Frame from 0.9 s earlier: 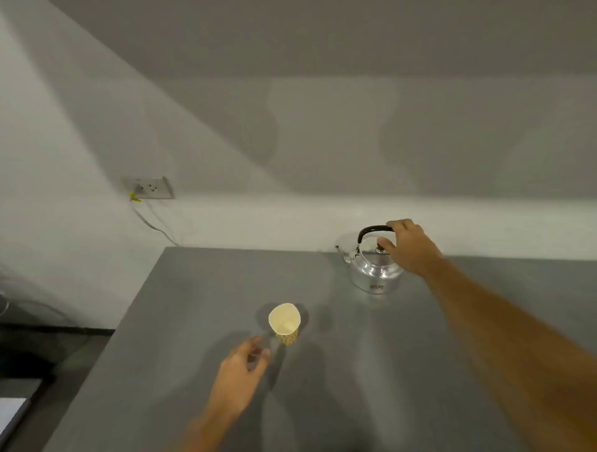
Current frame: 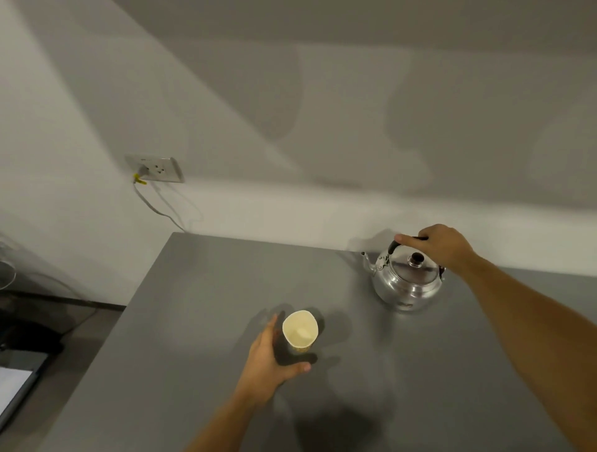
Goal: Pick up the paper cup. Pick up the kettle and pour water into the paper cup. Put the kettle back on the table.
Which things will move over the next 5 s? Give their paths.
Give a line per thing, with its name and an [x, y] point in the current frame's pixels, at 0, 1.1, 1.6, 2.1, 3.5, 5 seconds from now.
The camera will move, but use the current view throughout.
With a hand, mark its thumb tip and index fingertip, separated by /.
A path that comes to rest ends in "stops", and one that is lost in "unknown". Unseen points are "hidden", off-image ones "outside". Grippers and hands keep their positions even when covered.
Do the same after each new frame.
silver kettle with black handle: [407, 277] [382, 336] [377, 336] [386, 329] [402, 318] [394, 299]
left hand: [312, 372]/[282, 313] [317, 352]/[303, 325] [318, 350]/[304, 325] [317, 351]/[302, 325] stops
right hand: [396, 235]/[435, 251] [326, 300]/[369, 300] [316, 305]/[355, 302] [320, 302]/[356, 299] [328, 293]/[356, 294] [375, 250]/[408, 269]

